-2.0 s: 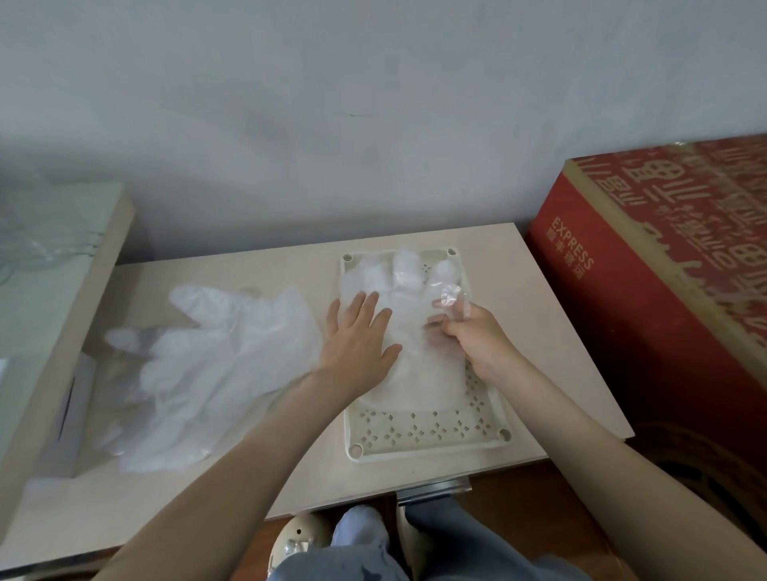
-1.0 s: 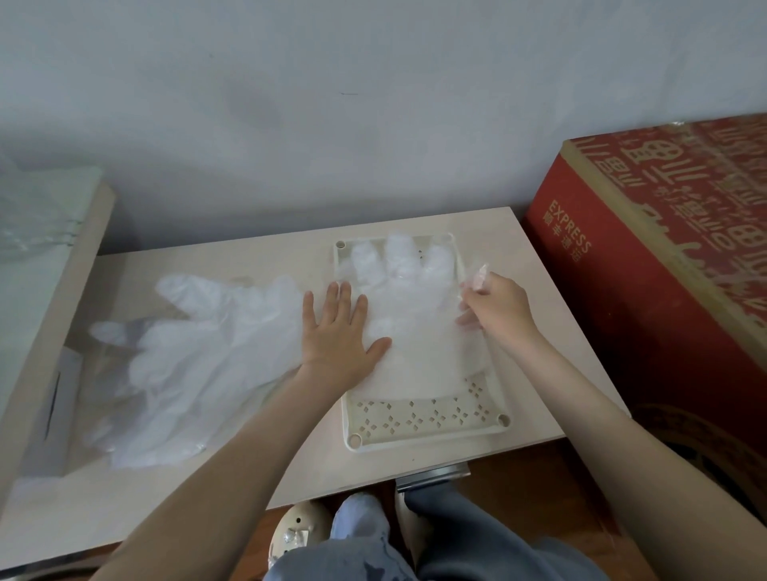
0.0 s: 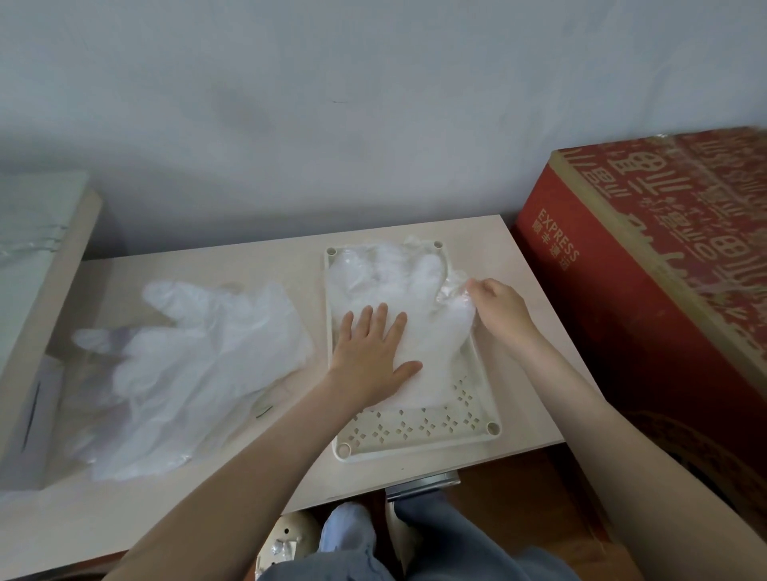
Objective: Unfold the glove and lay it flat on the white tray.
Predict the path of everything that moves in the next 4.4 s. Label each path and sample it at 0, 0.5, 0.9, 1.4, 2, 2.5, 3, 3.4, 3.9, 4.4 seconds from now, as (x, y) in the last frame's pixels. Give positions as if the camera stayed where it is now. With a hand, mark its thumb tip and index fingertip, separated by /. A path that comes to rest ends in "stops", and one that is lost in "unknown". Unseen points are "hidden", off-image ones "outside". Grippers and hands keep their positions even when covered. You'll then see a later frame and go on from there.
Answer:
clear plastic glove: hidden hidden hidden hidden hidden (215, 347) (197, 352) (292, 287) (375, 276) (390, 321)
left hand: (418, 357)/(400, 306) (405, 363)/(403, 307) (412, 349)/(401, 300) (387, 331)/(371, 294) (369, 307)/(342, 274) (245, 355)/(226, 351) (186, 343)/(195, 362) (317, 319)/(329, 315) (335, 288)/(305, 273) (364, 307)/(369, 304)
right hand: (470, 282)/(466, 300) (474, 303)/(467, 297) (467, 308)/(466, 292) (379, 311)/(381, 284) (384, 310)/(389, 278) (379, 317)/(374, 275) (344, 315)/(338, 300) (350, 246)/(319, 283) (388, 288)/(379, 275) (401, 341)/(430, 272)

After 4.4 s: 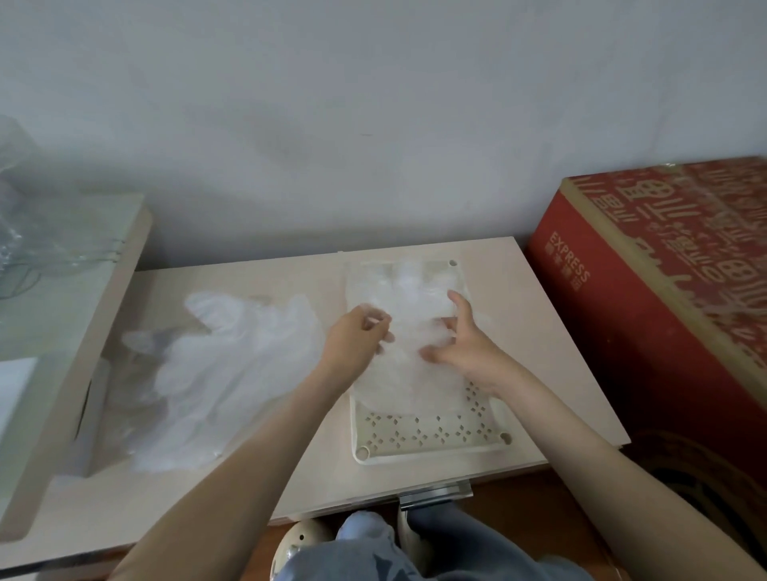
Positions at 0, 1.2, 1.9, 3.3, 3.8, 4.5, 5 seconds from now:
left hand: (385, 319)/(389, 316) (346, 291)/(308, 238) (420, 367)/(410, 316) (400, 333)/(376, 294) (399, 343)/(380, 299) (359, 303)/(331, 283) (381, 321)/(384, 295)
right hand: (418, 352)/(446, 289) (476, 346)/(469, 331) (481, 323)/(471, 329) (421, 293)/(420, 288) (442, 285)/(443, 276) (387, 320)/(387, 290) (389, 320)/(388, 290)

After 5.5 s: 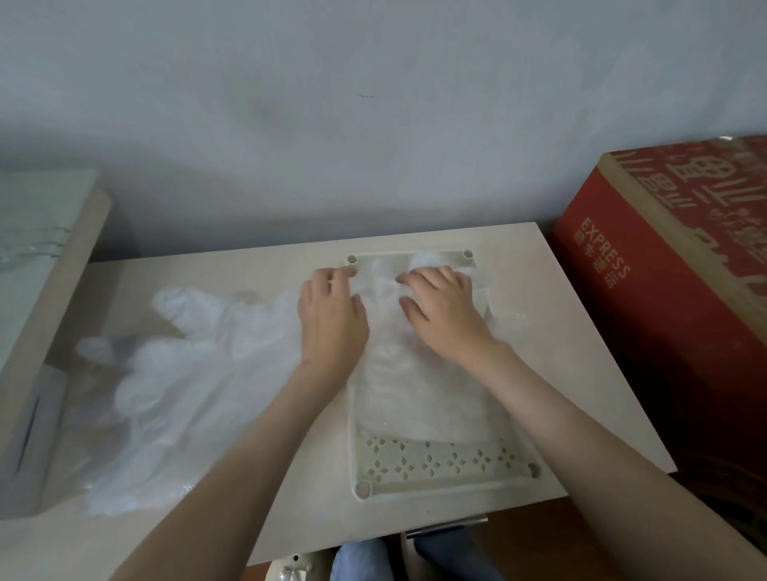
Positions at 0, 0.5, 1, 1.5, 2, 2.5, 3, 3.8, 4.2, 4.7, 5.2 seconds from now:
clear plastic glove: hidden hidden hidden hidden hidden hidden hidden hidden (229, 362) (207, 363) (363, 300)
left hand: (348, 304)/(349, 275) (324, 276)/(338, 269) (366, 279)/(362, 282) (379, 291)/(363, 304) (357, 298)/(356, 323) (388, 316)/(354, 337) (381, 315)/(358, 284) (388, 326)/(373, 289) (267, 374)/(245, 366) (195, 357)/(216, 363) (354, 381)/(382, 368)
right hand: (404, 294)/(399, 282) (350, 257)/(359, 258) (360, 263)/(363, 265) (367, 277)/(369, 281) (388, 266)/(386, 253) (405, 351)/(406, 305) (410, 352)/(407, 312) (501, 311)/(480, 274) (388, 367)/(372, 360) (349, 362)/(343, 342) (371, 298)/(368, 286)

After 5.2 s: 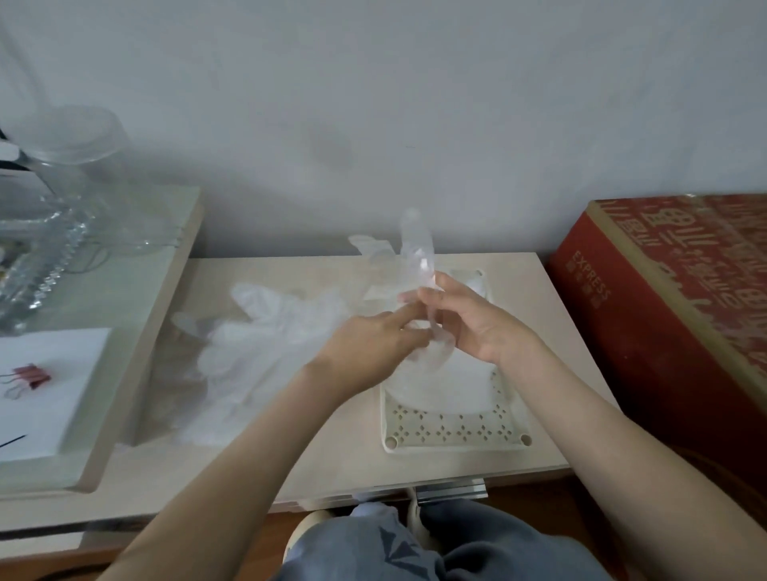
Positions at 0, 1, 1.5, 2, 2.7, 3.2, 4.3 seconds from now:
clear plastic glove: (405, 294) (444, 339) (438, 341) stops
left hand: (392, 358)/(416, 346) (426, 326)/(426, 329) (411, 323)/(410, 270) (438, 327)/(434, 286) (444, 353)/(429, 317) (440, 361)/(421, 312) (429, 344)/(408, 296)
right hand: (415, 289)/(410, 284) (487, 311)/(491, 299) (489, 340)/(480, 306) (479, 340)/(480, 309) (505, 327)/(494, 315) (451, 313)/(440, 292) (422, 288)/(414, 264)

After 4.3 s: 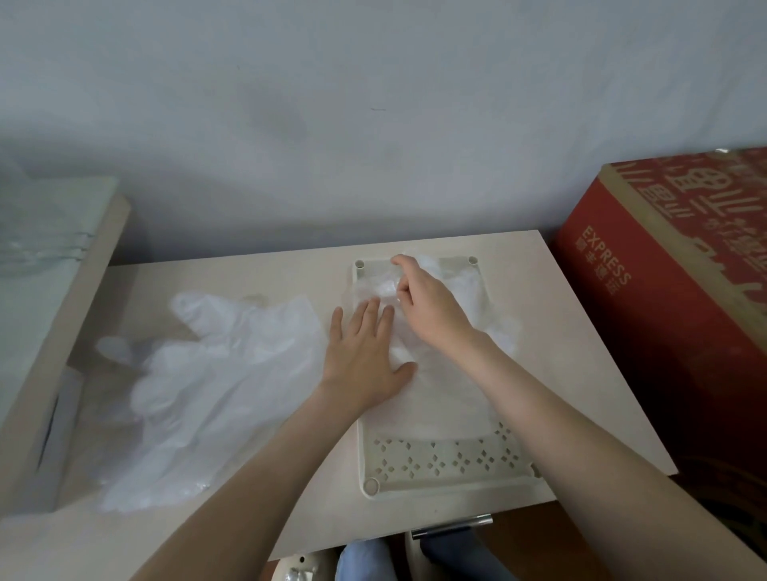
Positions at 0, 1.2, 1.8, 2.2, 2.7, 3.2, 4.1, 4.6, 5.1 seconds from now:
left hand: (414, 353)/(387, 296) (416, 350)/(384, 292) (414, 351)/(387, 300) (413, 350)/(387, 303) (403, 351)/(376, 305) (310, 346)/(300, 314) (411, 382)/(417, 341) (443, 399)/(441, 341) (439, 394)/(433, 341)
right hand: (403, 286)/(393, 256) (393, 292)/(392, 248) (413, 301)/(422, 245) (408, 334)/(417, 296) (478, 312)/(493, 278) (512, 325)/(512, 290) (458, 374)/(445, 343) (477, 305)/(480, 309) (492, 317)/(520, 334)

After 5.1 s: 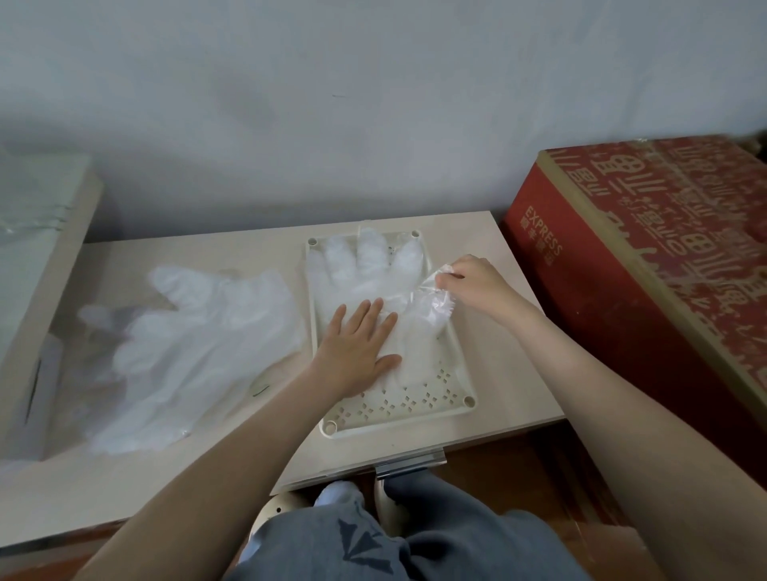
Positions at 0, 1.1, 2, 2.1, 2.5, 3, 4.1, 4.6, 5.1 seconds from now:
clear plastic glove: hidden hidden hidden hidden hidden (202, 337) (267, 297) (379, 288) (421, 255)
left hand: (397, 351)/(393, 306) (405, 340)/(398, 296) (402, 346)/(396, 300) (403, 346)/(396, 301) (322, 309)/(317, 284) (205, 365)/(200, 364) (261, 297)/(266, 303) (355, 298)/(341, 281) (369, 271)/(395, 340)
right hand: (443, 282)/(466, 296) (445, 289)/(447, 299) (414, 325)/(406, 288) (428, 314)/(431, 281) (451, 301)/(447, 270) (373, 351)/(359, 338) (350, 273)/(328, 306) (394, 283)/(380, 275) (447, 269)/(421, 251)

